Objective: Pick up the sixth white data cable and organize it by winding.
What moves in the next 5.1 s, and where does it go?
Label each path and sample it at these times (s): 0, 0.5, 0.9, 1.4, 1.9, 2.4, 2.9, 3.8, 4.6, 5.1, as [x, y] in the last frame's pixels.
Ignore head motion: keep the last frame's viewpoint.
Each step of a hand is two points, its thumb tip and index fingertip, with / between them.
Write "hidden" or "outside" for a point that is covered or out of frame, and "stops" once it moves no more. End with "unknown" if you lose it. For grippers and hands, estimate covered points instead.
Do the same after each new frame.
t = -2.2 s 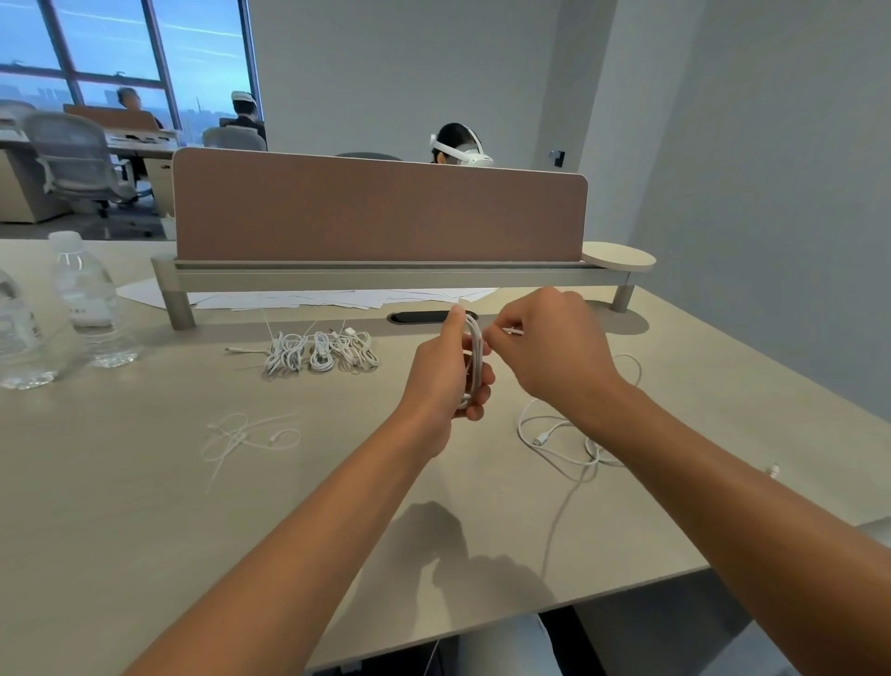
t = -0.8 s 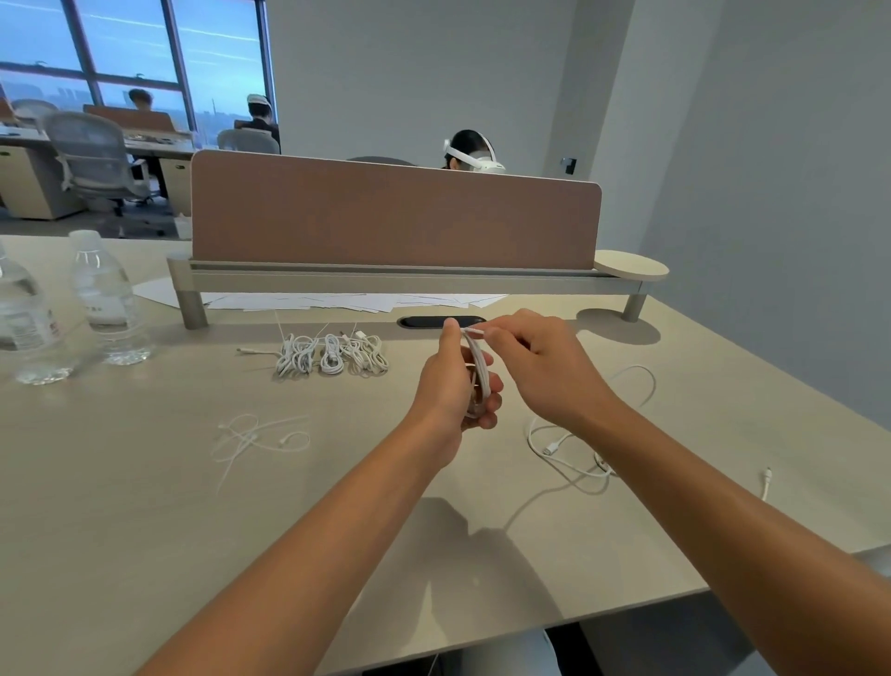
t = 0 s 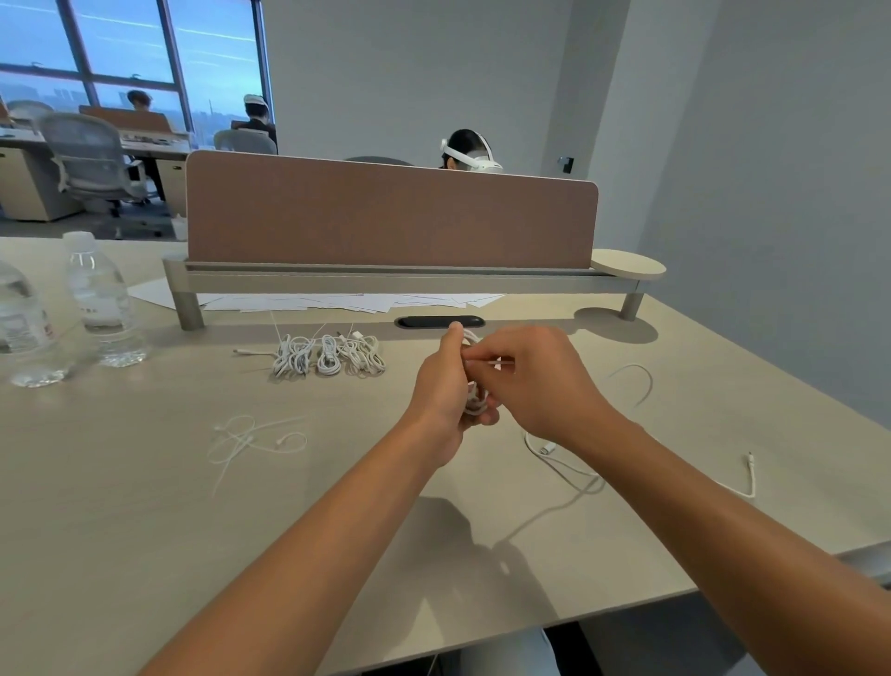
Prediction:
white data cable: [473, 374] [476, 366] [482, 371] [452, 335] [457, 331] [467, 333] [450, 326] [468, 360] [458, 359] [455, 361]
left hand: [463, 326]/[496, 360] [455, 314]/[496, 351] [469, 309]/[512, 348] [415, 286]/[464, 308] [419, 274]/[480, 309] [460, 281]/[488, 311] [417, 279]/[468, 297] [460, 302]/[486, 350] [438, 306]/[477, 355] [438, 313]/[473, 359]
right hand: [468, 354]/[453, 357] [489, 354]/[478, 350] [485, 353]/[471, 343] [490, 366]/[497, 396] [494, 377]/[516, 408] [500, 351]/[519, 385] [492, 369]/[494, 417] [479, 343]/[490, 363] [516, 333]/[514, 358] [496, 322]/[505, 358]

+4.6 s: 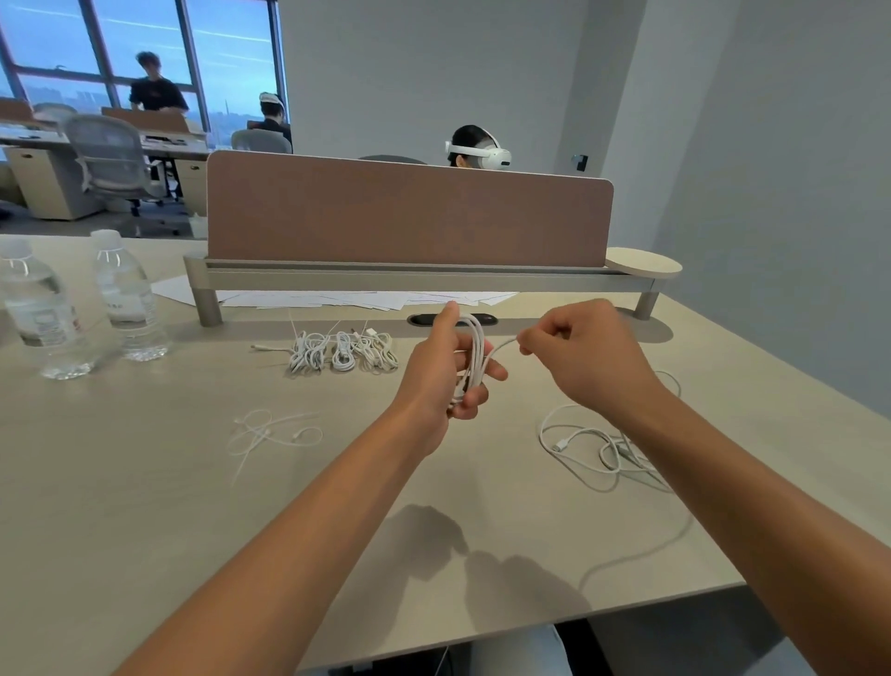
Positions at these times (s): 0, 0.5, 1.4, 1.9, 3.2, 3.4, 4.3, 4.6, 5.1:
white data cable: [472, 355] [470, 357] [466, 346] [466, 356] [454, 344] [458, 339] [471, 352] stops
left hand: [454, 303]/[491, 352] [453, 310]/[488, 356] [447, 300]/[481, 345] [440, 309]/[485, 350] [439, 306]/[470, 322] [443, 299]/[478, 317] [466, 309]/[486, 329] [453, 285]/[477, 333] [443, 288]/[486, 335]
right hand: [530, 330]/[528, 355] [510, 319]/[519, 355] [509, 316]/[507, 346] [483, 318]/[475, 323] [496, 368]/[507, 362] [506, 379]/[510, 431] [492, 357]/[519, 386] [498, 369]/[515, 396] [502, 370]/[521, 395]

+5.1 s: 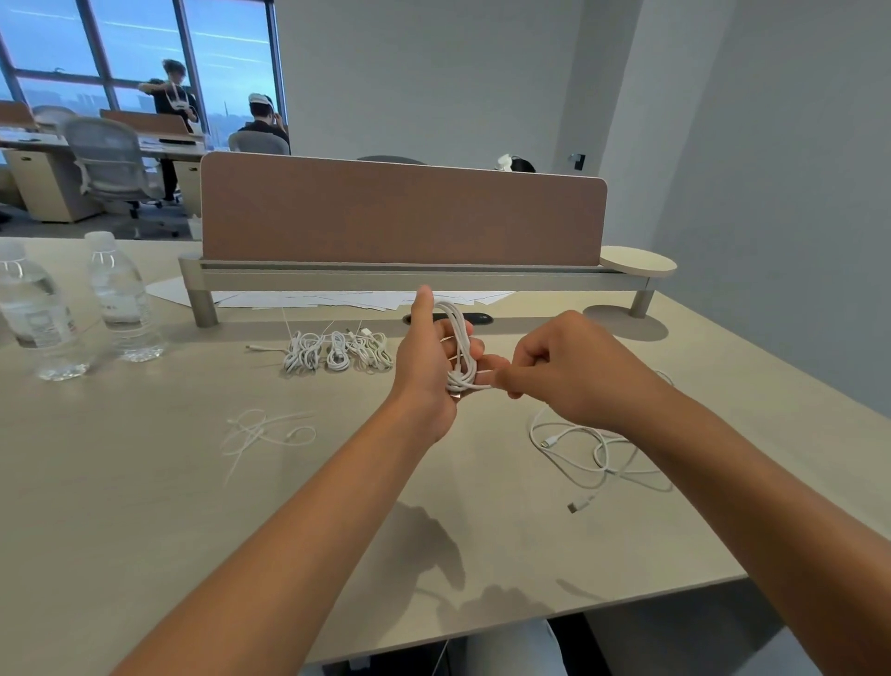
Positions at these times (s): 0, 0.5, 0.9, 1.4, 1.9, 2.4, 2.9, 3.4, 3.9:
white data cable: [459, 348] [483, 355] [451, 351] [472, 364] [449, 362] [460, 368] [459, 372] [464, 370] [449, 361]
left hand: [432, 287]/[475, 333] [469, 294]/[503, 353] [434, 292]/[467, 343] [463, 307]/[491, 363] [434, 302]/[464, 353] [447, 310]/[477, 364] [447, 316]/[476, 367] [447, 314]/[481, 364] [427, 310]/[465, 353]
right hand: [490, 368]/[509, 393] [489, 349]/[517, 360] [505, 340]/[523, 375] [485, 323]/[500, 355] [502, 341]/[512, 368] [489, 330]/[496, 339] [498, 330]/[489, 354] [480, 323]/[468, 336] [505, 334]/[495, 347]

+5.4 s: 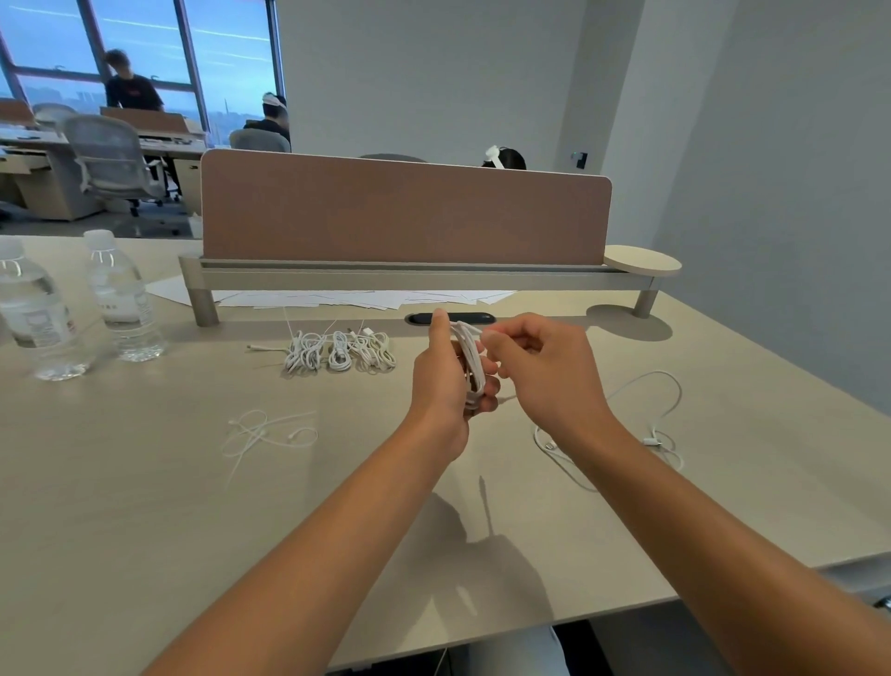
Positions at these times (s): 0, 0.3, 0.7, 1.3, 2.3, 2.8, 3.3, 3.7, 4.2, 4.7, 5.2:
white data cable: [472, 364] [475, 367] [467, 354] [457, 344] [447, 346] [470, 363] [446, 388] [393, 467] [261, 537] [247, 528] [267, 532]
thin white cable tie: [283, 439] [283, 439] [283, 439] [283, 439] [283, 439] [283, 439] [283, 439] [283, 439] [283, 439] [281, 439] [347, 474]
left hand: [445, 311]/[496, 355] [452, 300]/[505, 348] [456, 323]/[479, 345] [456, 315]/[470, 333] [437, 322]/[460, 330] [452, 308]/[483, 336] [428, 330]/[473, 369] [358, 402]/[416, 449] [220, 475]/[286, 513] [212, 468]/[275, 504] [227, 469]/[292, 507]
right hand: [494, 330]/[485, 335] [480, 332]/[473, 333] [474, 352]/[464, 344] [467, 372]/[459, 372] [512, 356]/[504, 364] [479, 343]/[479, 335] [450, 357]/[456, 349] [398, 438]/[390, 413] [331, 444]/[326, 439] [303, 435]/[302, 435] [373, 443]/[366, 449]

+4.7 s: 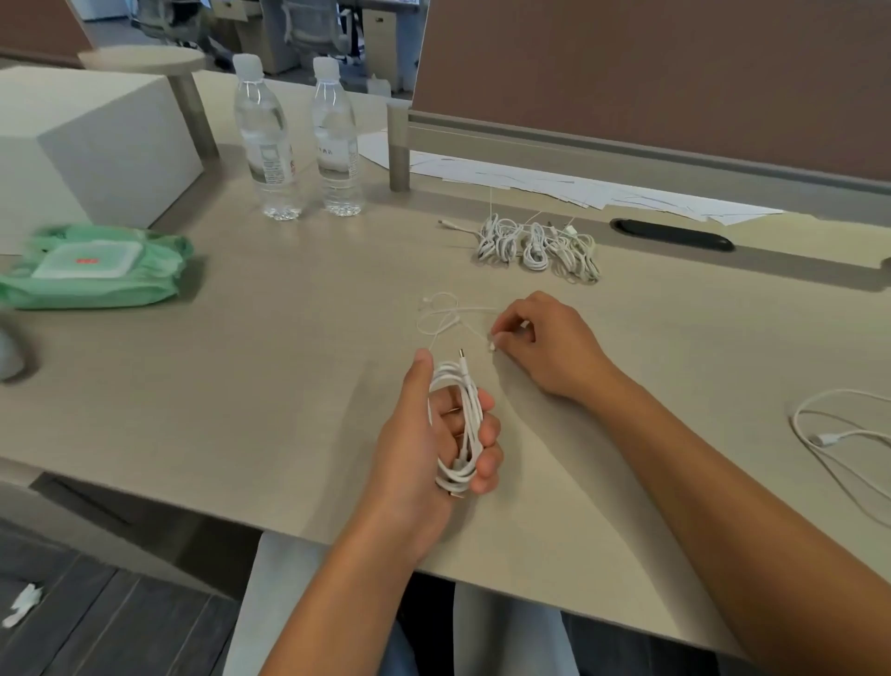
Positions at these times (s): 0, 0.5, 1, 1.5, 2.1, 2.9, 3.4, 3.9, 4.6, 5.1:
white data cable: [458, 425] [478, 436] [638, 439] [695, 381] [743, 397] [753, 406] [748, 419] [742, 434] [757, 441] [788, 439]
thin white cable tie: [476, 333] [555, 397] [795, 386] [861, 384] [800, 381] [751, 383] [753, 359] [774, 400] [774, 425] [799, 425]
left hand: [430, 350]/[488, 410] [447, 357]/[506, 419] [604, 356]/[689, 434] [663, 310]/[733, 371] [724, 320]/[780, 393] [734, 342]/[775, 395] [750, 357]/[754, 418] [730, 357]/[790, 414] [748, 359]/[823, 436] [760, 350]/[853, 446]
right hand: [498, 334]/[497, 335] [589, 370]/[582, 375] [870, 421]/[848, 403] outside/[879, 437] [841, 394]/[824, 390] [867, 359]/[847, 342] [788, 303]/[765, 334] [875, 376]/[843, 343] [792, 426]/[800, 426] [806, 440]/[819, 434]

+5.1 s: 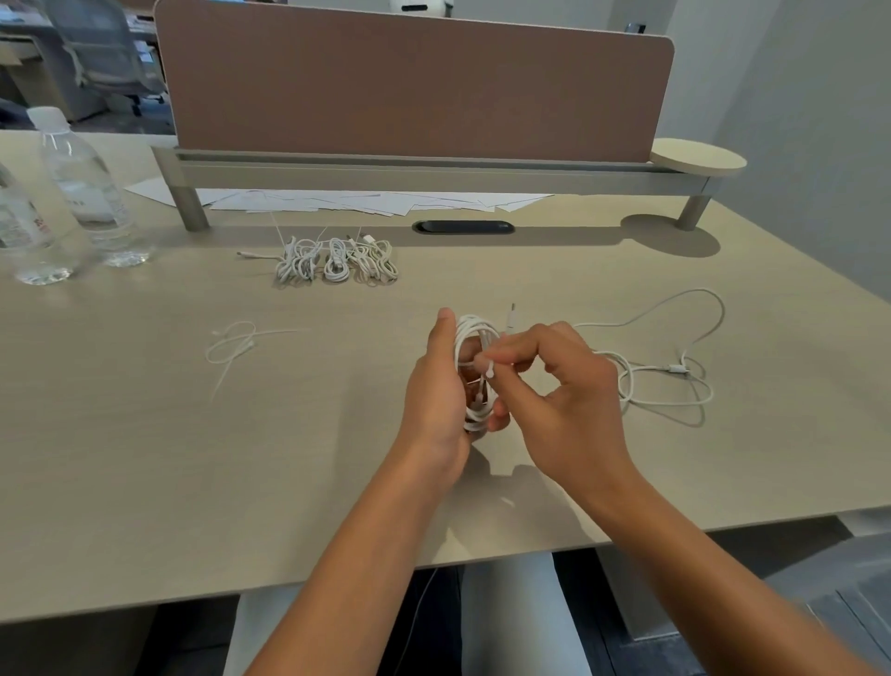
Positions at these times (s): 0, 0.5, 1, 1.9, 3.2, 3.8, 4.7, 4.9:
white data cable: [477, 374] [484, 385] [460, 361] [475, 370] [488, 375] [485, 372] [482, 398] [481, 400]
thin white cable tie: [471, 361] [459, 322] [478, 332] [475, 334] [486, 360] [470, 333] [477, 366] [479, 368]
left hand: [451, 310]/[509, 366] [461, 328]/[499, 366] [457, 295]/[496, 356] [444, 309]/[514, 343] [460, 313]/[525, 357] [459, 321]/[499, 373] [486, 342]/[509, 395] [484, 342]/[517, 399]
right hand: [495, 371]/[491, 364] [438, 327]/[436, 319] [521, 349]/[516, 354] [564, 334]/[581, 317] [501, 373]/[504, 362] [555, 313]/[535, 340] [505, 384]/[517, 394] [518, 383]/[521, 393]

